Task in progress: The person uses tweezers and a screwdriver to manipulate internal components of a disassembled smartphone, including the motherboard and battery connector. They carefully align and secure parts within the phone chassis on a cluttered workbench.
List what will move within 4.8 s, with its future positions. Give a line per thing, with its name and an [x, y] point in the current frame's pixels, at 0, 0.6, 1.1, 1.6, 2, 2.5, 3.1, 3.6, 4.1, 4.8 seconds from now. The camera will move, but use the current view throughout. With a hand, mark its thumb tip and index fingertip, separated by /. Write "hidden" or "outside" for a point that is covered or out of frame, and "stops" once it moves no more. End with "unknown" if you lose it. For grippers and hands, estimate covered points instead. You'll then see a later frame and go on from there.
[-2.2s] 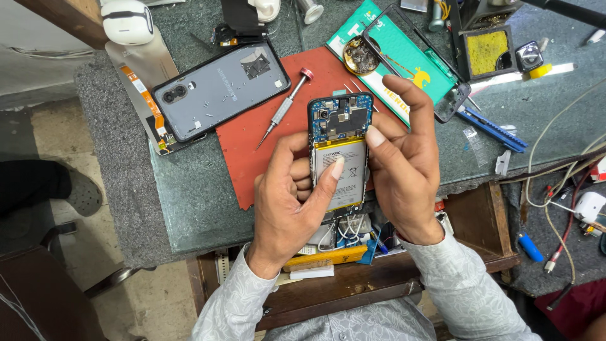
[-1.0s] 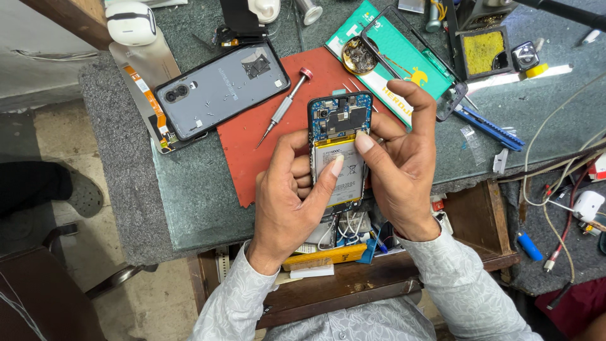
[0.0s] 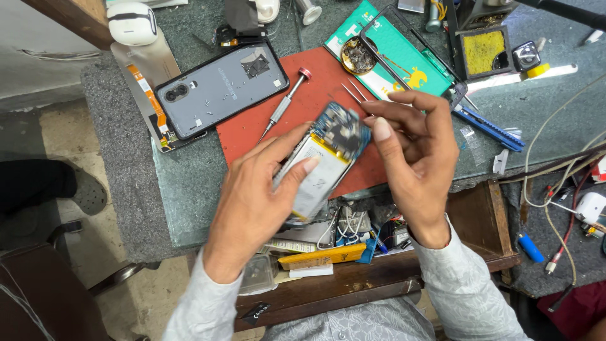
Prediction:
silver precision screwdriver with red cap: [283, 107] [283, 107] [283, 107] [283, 107] [283, 107] [275, 115] [331, 124] [288, 71] [305, 79] [341, 127]
left hand: [310, 161]/[307, 124] [310, 161]/[309, 125] [292, 172]/[303, 134] [291, 173]/[301, 139] [288, 173]/[295, 140] [266, 128]/[253, 134] [295, 147]/[287, 139] [193, 124]/[200, 115] [248, 125]/[226, 108] [284, 145]/[276, 137]
right hand: [376, 125]/[394, 101] [342, 189]/[337, 166] [342, 180]/[339, 163] [342, 178]/[332, 155] [334, 177]/[325, 145] [404, 132]/[394, 114] [325, 135]/[325, 114] [280, 86]/[297, 42] [292, 96]/[315, 48] [329, 137]/[360, 107]

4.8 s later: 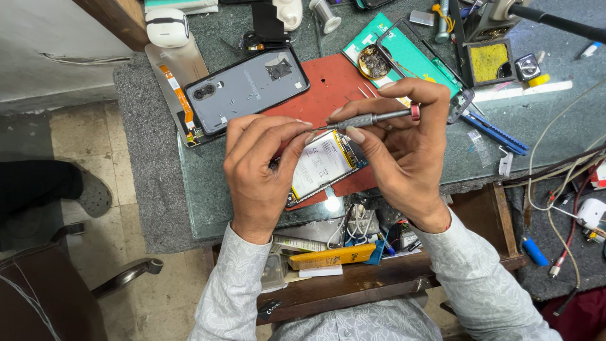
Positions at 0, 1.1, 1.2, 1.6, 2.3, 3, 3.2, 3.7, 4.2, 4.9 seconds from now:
silver precision screwdriver with red cap: [365, 120] [424, 131] [416, 142] [409, 148] [403, 150] [399, 150] [399, 152] stops
left hand: [310, 136]/[304, 128] [322, 138]/[308, 112] [322, 137]/[309, 114] [323, 137]/[310, 117] [324, 138]/[312, 120] [339, 158]/[336, 134] [351, 173]/[350, 145] [353, 177]/[357, 150] [354, 173]/[358, 150] [350, 172]/[357, 149]
right hand: [355, 128]/[387, 100] [418, 134]/[454, 99] [416, 144]/[444, 108] [407, 154]/[425, 120] [402, 154]/[415, 121] [394, 150]/[404, 127] [406, 151]/[409, 128] [411, 158]/[410, 141] [403, 161]/[412, 140] [412, 156]/[404, 134]

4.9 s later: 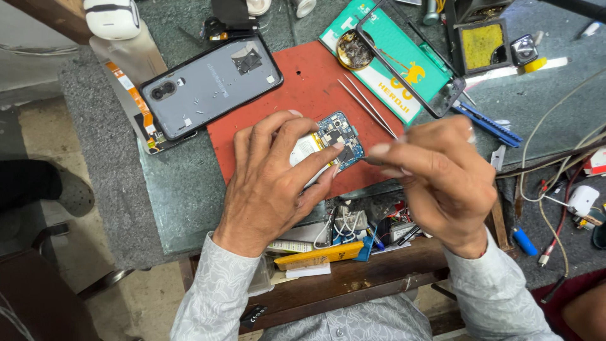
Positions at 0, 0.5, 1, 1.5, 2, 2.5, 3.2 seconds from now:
silver precision screwdriver with red cap: [378, 160] [415, 143] [400, 145] [379, 155] [375, 155] [379, 147] [431, 145]
right hand: [393, 159]/[383, 138] [398, 148]/[449, 107] [384, 153]/[423, 115] [379, 163]/[377, 136] [387, 156]/[372, 133] [387, 159]/[392, 118] [427, 145]/[471, 111]

